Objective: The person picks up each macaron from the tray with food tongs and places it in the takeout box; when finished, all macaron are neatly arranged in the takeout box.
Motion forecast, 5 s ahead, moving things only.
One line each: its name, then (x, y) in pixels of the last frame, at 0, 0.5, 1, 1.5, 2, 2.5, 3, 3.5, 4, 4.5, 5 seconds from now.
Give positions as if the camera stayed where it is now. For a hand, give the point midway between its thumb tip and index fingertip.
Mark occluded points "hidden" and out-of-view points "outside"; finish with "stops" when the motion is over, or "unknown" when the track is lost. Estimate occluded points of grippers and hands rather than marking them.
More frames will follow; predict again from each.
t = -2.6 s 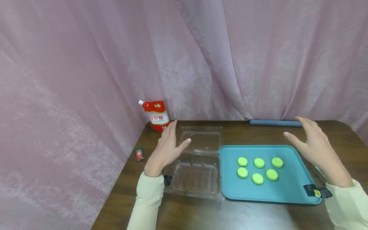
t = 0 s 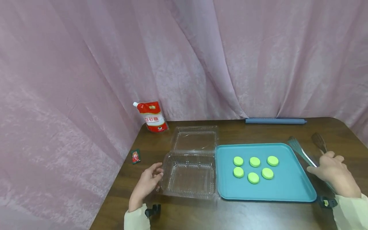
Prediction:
metal food tongs: (316, 161) (315, 157) (316, 164) (317, 169) (311, 168) (311, 167) (298, 159) (282, 156) (266, 154) (247, 155) (227, 155)
green macaron: (273, 161) (273, 161) (273, 161) (273, 161) (273, 161) (272, 158) (261, 152) (247, 149) (232, 149) (216, 150) (196, 152)
left hand: (161, 168) (162, 168) (161, 168) (157, 170) (160, 174) stops

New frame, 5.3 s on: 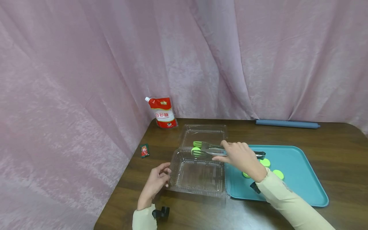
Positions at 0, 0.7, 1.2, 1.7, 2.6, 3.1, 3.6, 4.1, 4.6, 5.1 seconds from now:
metal food tongs: (227, 152) (215, 157) (213, 159) (214, 158) (239, 156) (255, 161) (274, 164) (291, 174) (296, 178) (296, 176)
green macaron: (196, 151) (189, 162) (188, 164) stops
right hand: (218, 155) (206, 161) (204, 164) (205, 161) (228, 157) (244, 159) (264, 162) (279, 170) (282, 175) (282, 175)

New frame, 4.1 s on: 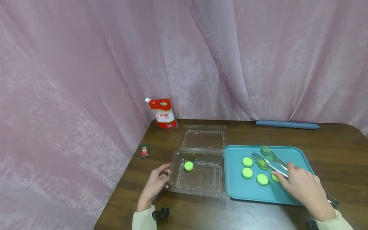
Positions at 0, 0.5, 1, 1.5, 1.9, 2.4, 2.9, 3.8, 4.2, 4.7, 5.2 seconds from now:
metal food tongs: (290, 174) (296, 178) (295, 177) (281, 169) (267, 161) (247, 158) (235, 158) (227, 165) (226, 167) (229, 165) (238, 161)
green macaron: (264, 164) (264, 164) (264, 160) (254, 149) (241, 142) (221, 142) (208, 144) (202, 162) (201, 166) stops
right hand: (278, 170) (282, 175) (282, 176) (268, 163) (255, 156) (235, 155) (223, 156) (216, 168) (215, 169) (217, 168) (225, 163)

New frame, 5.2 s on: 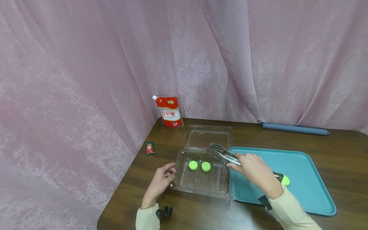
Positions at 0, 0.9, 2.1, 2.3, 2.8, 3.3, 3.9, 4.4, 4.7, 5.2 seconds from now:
metal food tongs: (243, 163) (272, 167) (286, 176) (282, 174) (271, 169) (261, 169) (254, 171) (250, 167) (249, 165) (245, 163)
green macaron: (253, 165) (253, 165) (252, 164) (250, 161) (240, 153) (231, 154) (223, 159) (219, 162) (218, 165) (217, 168)
right hand: (230, 164) (258, 163) (269, 175) (267, 171) (257, 165) (247, 166) (239, 169) (236, 169) stops

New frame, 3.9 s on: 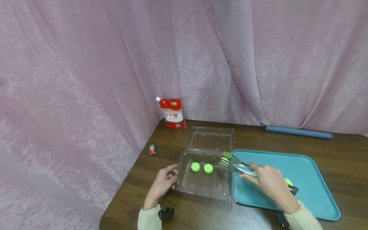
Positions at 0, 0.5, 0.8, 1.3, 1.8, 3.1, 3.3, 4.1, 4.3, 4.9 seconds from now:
metal food tongs: (257, 173) (253, 169) (252, 168) (248, 165) (248, 165) (292, 182) (303, 187) (321, 201) (322, 204) (317, 199)
green macaron: (225, 160) (221, 164) (220, 166) (219, 170) stops
green macaron: (287, 183) (287, 183) (287, 183) (287, 183) (287, 183) (287, 183) (287, 183) (287, 183) (285, 182) (280, 176)
right hand: (241, 171) (238, 171) (237, 171) (236, 172) (236, 173) (276, 175) (285, 179) (307, 195) (308, 199) (302, 192)

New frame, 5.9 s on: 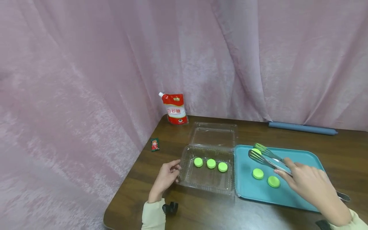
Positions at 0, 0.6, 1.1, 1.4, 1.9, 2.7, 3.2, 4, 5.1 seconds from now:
metal food tongs: (292, 172) (271, 164) (251, 162) (243, 162) (231, 166) (224, 171) (226, 172) (250, 175) (293, 188)
green macaron: (255, 154) (235, 149) (217, 149) (210, 152) (200, 161) (198, 174) stops
right hand: (275, 168) (253, 160) (237, 158) (228, 159) (217, 165) (213, 176) (213, 173) (235, 174) (276, 182)

